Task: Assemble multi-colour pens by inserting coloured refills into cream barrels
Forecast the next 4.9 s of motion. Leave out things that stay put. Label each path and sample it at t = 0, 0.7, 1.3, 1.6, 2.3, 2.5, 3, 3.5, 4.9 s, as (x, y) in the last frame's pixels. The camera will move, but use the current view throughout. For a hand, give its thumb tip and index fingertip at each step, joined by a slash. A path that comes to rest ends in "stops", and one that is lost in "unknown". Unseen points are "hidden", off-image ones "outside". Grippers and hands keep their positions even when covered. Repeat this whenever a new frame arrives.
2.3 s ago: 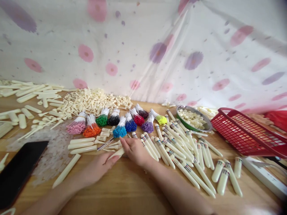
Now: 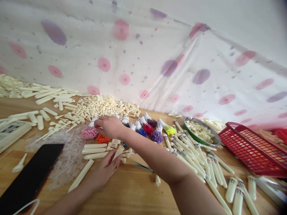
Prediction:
cream pen barrel: (117, 153) (113, 151) (82, 143) (83, 142) (106, 147) (108, 151) (109, 158) (111, 159) (114, 167)
blue metal tweezers: (143, 167) (143, 167) (143, 167) (143, 167) (143, 167) (143, 167) hidden hidden (140, 154)
pink-tipped refill: hidden hidden hidden (90, 131) (133, 133) (130, 141) (123, 155) (118, 160) hidden
left hand: (123, 154)/(121, 160) (118, 151)/(112, 157) (92, 130)/(92, 132) (94, 129)/(94, 132) (111, 150)/(109, 146) (114, 152)/(112, 149) (111, 157)/(110, 156) (113, 160)/(112, 157) (117, 162)/(126, 166)
right hand: (96, 128)/(96, 128) (96, 130)/(96, 131) (92, 133)/(92, 133) (87, 143)/(88, 140) (145, 127)/(144, 127) (143, 135)/(142, 135) (129, 164)/(125, 162) (124, 162)/(120, 157) (145, 157)/(144, 157)

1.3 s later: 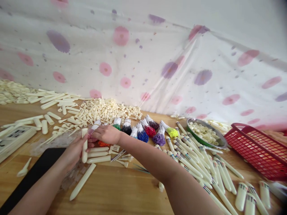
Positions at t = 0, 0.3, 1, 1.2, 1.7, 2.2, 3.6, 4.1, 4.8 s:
cream pen barrel: (85, 146) (85, 146) (108, 150) (110, 155) (111, 162) (113, 163) (116, 171) (117, 177) (121, 178)
blue metal tweezers: (142, 170) (142, 170) (142, 170) (142, 170) hidden hidden (142, 158) (143, 168) (141, 167)
pink-tipped refill: hidden (92, 135) (134, 136) (132, 144) (124, 159) (120, 164) hidden hidden hidden
left hand: (94, 133)/(95, 136) (96, 133)/(96, 135) (113, 153)/(111, 150) (115, 156)/(114, 152) (113, 161)/(111, 160) (115, 164)/(114, 161) (118, 166)/(127, 170) (121, 169)/(127, 176) (123, 172)/(129, 176)
right hand: (94, 137)/(94, 137) (89, 146)/(90, 143) (147, 130)/(146, 130) (145, 138)/(144, 139) (131, 169)/(126, 166) (126, 166)/(121, 162) (147, 160)/(147, 161) (148, 165)/(147, 164) (148, 163)/(146, 170)

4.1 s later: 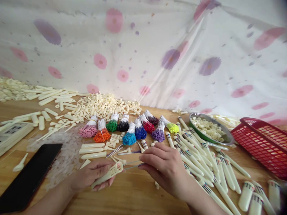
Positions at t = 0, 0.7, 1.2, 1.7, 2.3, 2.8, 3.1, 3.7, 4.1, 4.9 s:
cream pen barrel: (108, 174) (112, 176) (117, 170) (117, 174) (118, 176) (118, 166) (117, 166) (115, 161) (107, 152) (112, 158)
blue metal tweezers: (135, 167) (134, 165) (134, 166) (133, 169) (133, 173) (135, 165) (135, 164) (134, 158) (130, 172) (129, 170)
left hand: (112, 167)/(120, 174) (114, 170)/(122, 174) (120, 175)/(124, 165) (116, 173)/(125, 169) (117, 174)/(128, 171) (117, 169)/(124, 160) (118, 170)/(123, 160) (116, 163)/(120, 154) (113, 153)/(109, 147) (117, 162)/(114, 157)
right hand: (140, 165)/(139, 162) (141, 162)/(139, 168) (135, 163)/(139, 168) (145, 165)/(142, 172) (143, 172)/(145, 179) (141, 163)/(141, 168) (140, 162)/(141, 166) (140, 158)/(139, 158) (132, 174)/(132, 171) (133, 158)/(129, 147)

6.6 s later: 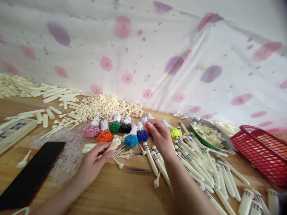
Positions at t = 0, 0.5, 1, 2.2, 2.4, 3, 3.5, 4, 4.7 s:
cream pen barrel: (111, 149) (118, 155) (118, 156) (119, 163) (119, 165) (115, 156) (115, 155) (116, 157) (118, 157)
blue metal tweezers: (138, 170) (138, 170) (138, 170) (134, 169) (134, 164) (142, 153) (135, 158) (135, 160) (136, 161)
orange-tipped refill: (138, 130) (131, 147) (128, 148) (122, 166) (120, 168) (120, 157) (121, 156) (122, 159) (124, 159)
left hand: (112, 150)/(114, 144) (117, 157)/(124, 147) (117, 158)/(124, 149) (117, 165)/(123, 158) (117, 163)/(122, 159) (109, 154)/(112, 154) (111, 153)/(114, 153) (110, 154)/(115, 154) (113, 155)/(117, 154)
right hand: (147, 123)/(144, 127) (145, 137)/(141, 142) (140, 140)/(136, 145) (137, 174)/(137, 167) (136, 166)/(137, 166) (143, 159)/(140, 151) (139, 163)/(136, 160) (137, 165)/(137, 167) (139, 163)/(140, 171)

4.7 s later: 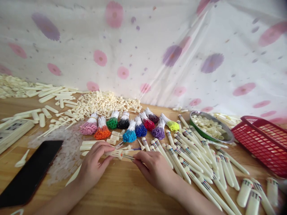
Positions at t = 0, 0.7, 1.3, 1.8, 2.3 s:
cream pen barrel: (115, 153) (121, 160) (122, 160) (122, 162) (122, 163)
blue metal tweezers: (132, 156) (135, 160) (135, 161) (137, 164) (136, 166)
left hand: (110, 152)/(114, 150) (115, 161)/(126, 152) (115, 162)/(125, 156) (117, 164)/(125, 158) (117, 164)/(124, 159)
right hand: (136, 159)/(137, 166) (140, 161)/(139, 163) (139, 163)/(139, 165) (141, 165)/(141, 168) (141, 166)/(141, 172)

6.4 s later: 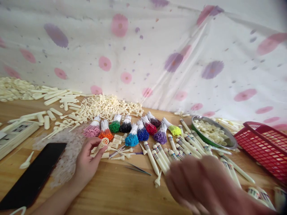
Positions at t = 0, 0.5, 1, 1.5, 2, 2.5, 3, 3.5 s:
cream pen barrel: (101, 146) (102, 145) (100, 145) (102, 144) (106, 146) stops
left hand: (104, 146)/(101, 141) (104, 146)/(102, 142) (103, 144)/(100, 141) (106, 143)/(104, 140) (110, 147)/(110, 143) (110, 148)/(109, 143) (111, 148)/(110, 144) (110, 146)/(110, 143)
right hand: (202, 211)/(173, 197) (128, 156)/(126, 152) (125, 158)/(125, 156) (124, 149)/(125, 144) (127, 144)/(128, 147) (113, 121)/(117, 118) (119, 125)/(121, 124) (117, 133)/(119, 137)

